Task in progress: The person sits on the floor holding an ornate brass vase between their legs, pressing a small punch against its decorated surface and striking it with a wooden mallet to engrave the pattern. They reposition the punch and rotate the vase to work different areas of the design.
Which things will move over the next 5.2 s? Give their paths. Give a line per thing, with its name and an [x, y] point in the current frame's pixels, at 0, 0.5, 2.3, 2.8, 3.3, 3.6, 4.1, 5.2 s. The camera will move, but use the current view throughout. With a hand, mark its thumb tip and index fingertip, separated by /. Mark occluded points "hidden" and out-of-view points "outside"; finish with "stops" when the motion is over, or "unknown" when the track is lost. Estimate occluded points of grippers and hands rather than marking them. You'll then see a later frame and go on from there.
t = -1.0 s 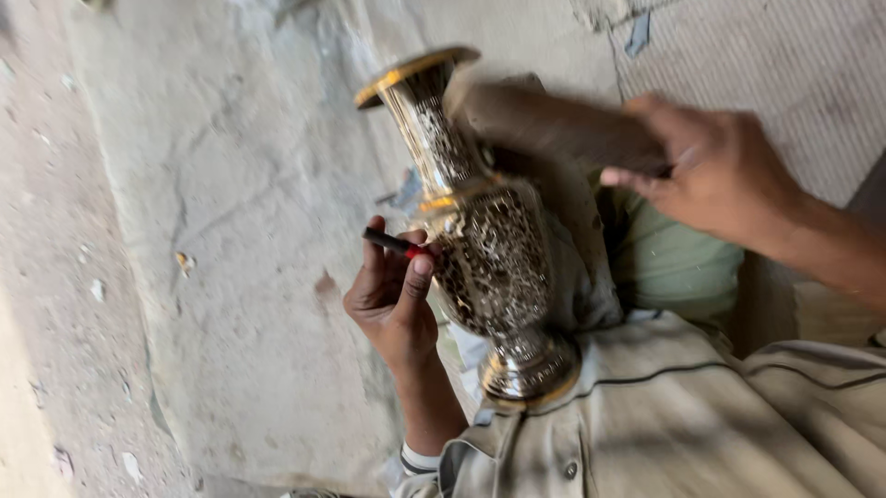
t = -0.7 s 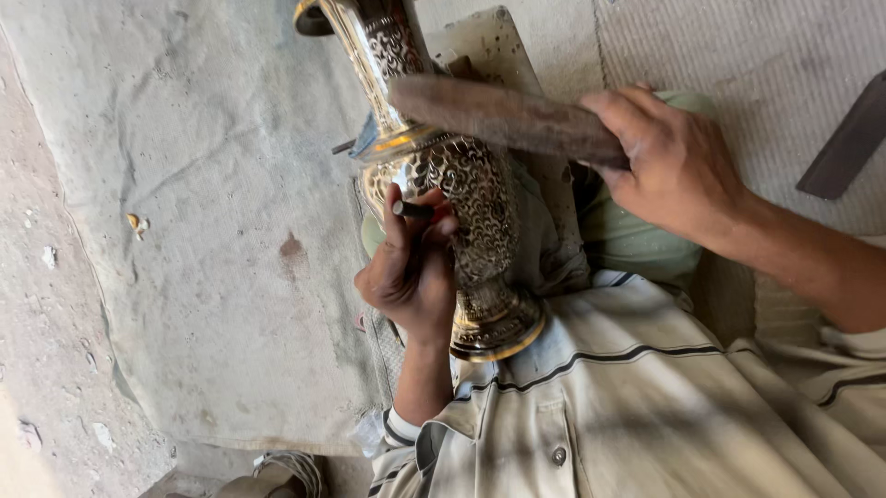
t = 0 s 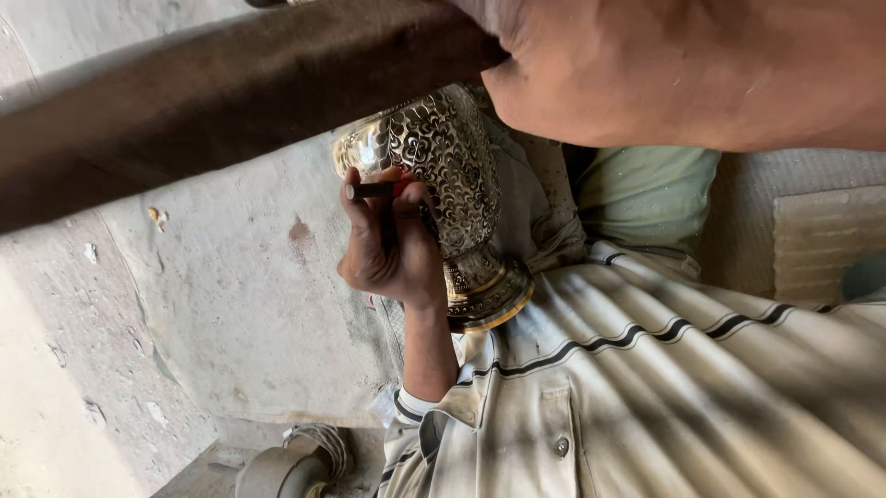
wooden mallet: [263, 104] [393, 139] hidden [447, 70] [374, 154] [370, 160] [319, 67] [347, 95]
small metal punch with red band: [378, 188] [406, 186] [371, 184] [386, 191] [410, 194] [410, 197] [392, 195] [393, 188]
left hand: [394, 187]/[344, 178] [391, 194]/[352, 180] [393, 186]/[340, 164] [402, 192]/[349, 171] [405, 194]/[364, 176] [407, 198]/[372, 180] [402, 197]/[374, 176] [405, 195]/[371, 164]
right hand: [459, 60]/[459, 59] [449, 47]/[436, 68] unknown

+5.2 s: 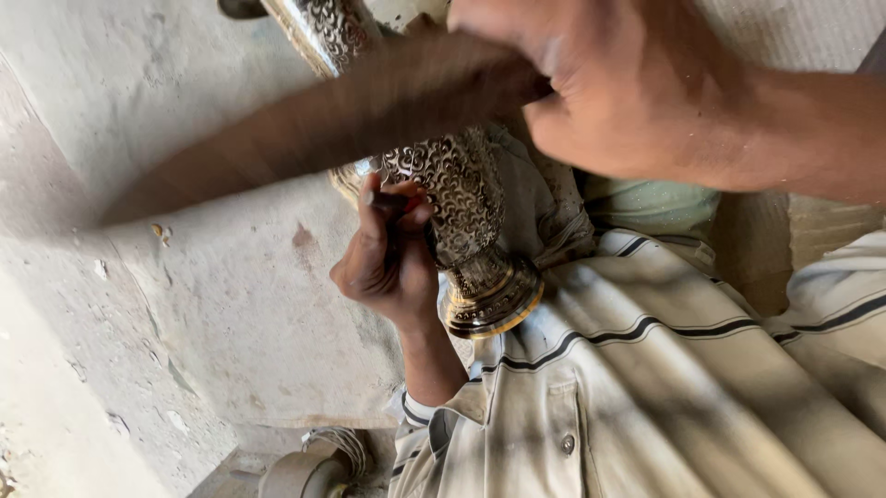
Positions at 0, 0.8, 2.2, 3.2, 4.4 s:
wooden mallet: [346, 122] hidden [412, 56] [377, 165] [340, 74]
small metal punch with red band: [395, 202] [396, 212] [401, 216] [405, 214] [396, 232]
left hand: [407, 206]/[372, 181] [405, 217]/[375, 196] [409, 224]/[380, 196] [404, 226]/[383, 195] [412, 228]/[370, 218]

